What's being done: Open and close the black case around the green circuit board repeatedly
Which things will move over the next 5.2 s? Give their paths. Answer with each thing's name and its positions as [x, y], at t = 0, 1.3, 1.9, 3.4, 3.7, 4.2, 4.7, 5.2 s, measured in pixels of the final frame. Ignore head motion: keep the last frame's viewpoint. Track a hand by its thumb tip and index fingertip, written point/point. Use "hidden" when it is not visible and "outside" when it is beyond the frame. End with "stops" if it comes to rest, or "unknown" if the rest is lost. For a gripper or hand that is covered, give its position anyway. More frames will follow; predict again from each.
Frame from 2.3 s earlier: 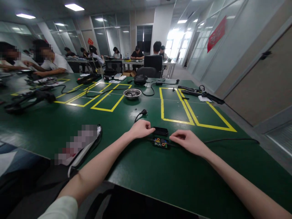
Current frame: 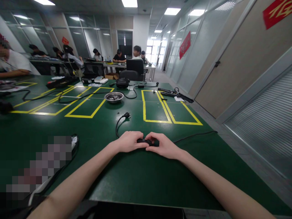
black case lid: [148, 141] [182, 103] [185, 115] [188, 117] [188, 117] [188, 116] [188, 117] [154, 126]
black case base: [148, 144] [180, 104] [184, 116] [185, 121] [184, 119] [183, 118] [182, 119] [151, 132]
green circuit board with cord: [143, 145] [143, 145] [143, 145] [143, 145] [186, 117] [189, 117] [188, 117] [156, 127]
left hand: [149, 145]/[141, 144] [139, 130]/[140, 131] [142, 136]/[142, 138] [142, 135]/[142, 137] [143, 133]/[142, 137] [143, 134]/[142, 137] [142, 136]/[141, 137] [142, 134]/[143, 128]
right hand: [146, 149]/[146, 143] [182, 105]/[184, 109] [183, 116]/[187, 115] [191, 116]/[191, 115] [181, 119]/[184, 118] [186, 118]/[192, 112] [186, 119]/[187, 119] [157, 131]/[154, 128]

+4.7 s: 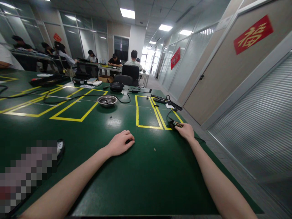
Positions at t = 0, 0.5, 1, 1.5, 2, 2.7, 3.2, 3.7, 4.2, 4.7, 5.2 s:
black case lid: [177, 124] [146, 131] [138, 143] [137, 138] [134, 137] [136, 133] [134, 135] stops
black case base: [172, 125] [143, 138] [139, 156] [136, 156] [135, 154] [135, 152] [135, 152] [135, 152] [136, 152] [136, 151] [136, 148]
green circuit board with cord: [178, 125] [148, 133] [139, 149] [135, 146] [136, 145] [135, 143] [135, 143] [136, 148] [136, 149] [136, 149] [135, 146]
left hand: [134, 142]/[133, 143] [134, 140]/[136, 133] [136, 156]/[135, 149] [136, 152]/[135, 145] [131, 145]/[131, 140] [128, 144]/[132, 137] [127, 143]/[126, 143] [128, 148]/[122, 146] [129, 151]/[125, 150] [130, 148]/[127, 149] [130, 136]/[128, 136]
right hand: [175, 125]/[176, 125] [149, 137]/[147, 133] [143, 153]/[139, 146] [138, 149]/[136, 147] [142, 152]/[137, 139] [138, 150]/[135, 138] [139, 145]/[138, 139] [147, 145]/[145, 147] [145, 148]/[146, 152] [143, 148]/[146, 152] [144, 137]/[142, 138]

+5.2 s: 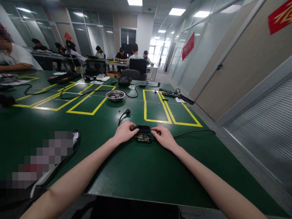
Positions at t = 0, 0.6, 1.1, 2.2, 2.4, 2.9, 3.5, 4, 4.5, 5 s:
black case lid: [144, 129] [144, 132] [144, 137] [148, 136] [146, 139] [146, 141] [167, 113] [181, 114] [182, 116] [181, 117]
black case base: [144, 141] [144, 141] [143, 141] [147, 139] [146, 142] [146, 144] [165, 115] [180, 116] [180, 117] [180, 119]
left hand: [138, 129]/[136, 130] [137, 135]/[134, 133] [139, 132]/[137, 135] [146, 135]/[141, 138] [145, 134]/[140, 140] [146, 136]/[141, 140] [139, 126]/[138, 127] [140, 137]/[133, 140] stops
right hand: [152, 131]/[150, 132] [152, 134]/[152, 135] [150, 137]/[148, 135] [147, 140]/[147, 136] [146, 146]/[146, 138] [146, 149]/[149, 145] [169, 114]/[169, 119] [179, 115]/[182, 116] [180, 118]/[183, 118] [179, 119]/[183, 120]

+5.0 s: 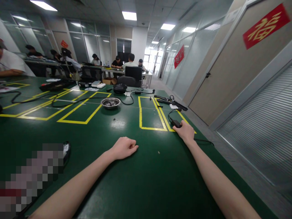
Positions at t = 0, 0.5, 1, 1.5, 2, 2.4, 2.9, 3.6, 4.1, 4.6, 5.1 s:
black case lid: [176, 124] [176, 123] [181, 123] [180, 122] [179, 124] [168, 117] [141, 152] [140, 141] [140, 141] [137, 141] [137, 141]
black case base: [175, 126] [175, 125] [177, 126] [176, 124] [174, 126] [164, 119] [142, 162] [139, 161] [137, 159] stops
green circuit board with cord: hidden hidden [176, 124] [179, 123] [180, 124] [169, 117] [140, 155] [140, 149] [138, 149] stops
left hand: [137, 146]/[129, 151] [137, 146]/[129, 151] [137, 146]/[129, 151] [137, 146]/[129, 151] [137, 147]/[129, 151] [137, 143]/[130, 148] [143, 164]/[138, 152] [137, 166]/[138, 144] [138, 153]/[137, 146] [128, 151]/[129, 148] [128, 149]/[128, 147]
right hand: [175, 126]/[178, 127] [176, 124]/[177, 125] [185, 122]/[182, 124] [174, 123]/[180, 121] [177, 126]/[178, 126] [166, 121]/[165, 124] [140, 161]/[138, 155] [144, 148]/[141, 148] [144, 149]/[141, 147] [148, 147]/[149, 150] [148, 146]/[147, 149]

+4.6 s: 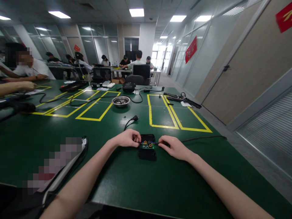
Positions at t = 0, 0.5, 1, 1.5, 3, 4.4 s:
black case lid: [147, 137] [147, 137] [147, 137] [147, 137] [147, 140] [148, 147]
green circuit board with cord: [147, 145] [148, 144] [148, 153] [147, 153] [146, 148] hidden
left hand: [138, 147]/[139, 144] [139, 146]/[138, 143] [136, 154]/[136, 150] [137, 154]/[135, 150] [141, 140]/[139, 139] [147, 152]/[143, 146]
right hand: [158, 145]/[159, 147] [158, 143]/[157, 146] [158, 150]/[158, 152] [157, 153]/[161, 157] [153, 141]/[155, 141] [151, 149]/[149, 147]

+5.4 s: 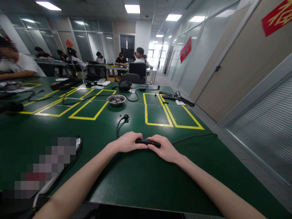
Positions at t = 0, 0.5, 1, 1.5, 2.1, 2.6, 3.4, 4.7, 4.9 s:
black case lid: [147, 141] [146, 142] [147, 145] [150, 134] [181, 115] [181, 119] [186, 119] [185, 120] [181, 121]
black case base: [147, 145] [146, 146] [146, 149] [150, 137] [180, 117] [180, 121] [181, 122] [180, 122] [176, 124]
green circuit board with cord: [142, 147] [142, 147] [142, 147] [142, 147] [142, 147] [142, 147] [142, 147] [186, 120] [180, 121]
left hand: [149, 147]/[140, 145] [148, 150]/[145, 143] [144, 152]/[141, 144] [146, 139]/[148, 132] [146, 141]/[146, 142] [146, 143]/[146, 144] stops
right hand: [148, 146]/[145, 143] [148, 146]/[145, 144] [147, 155]/[145, 149] [151, 137]/[154, 137] [180, 117]/[182, 117] [180, 120]/[181, 120] [190, 119]/[189, 118] [182, 123]/[184, 122] [178, 125]/[180, 125]

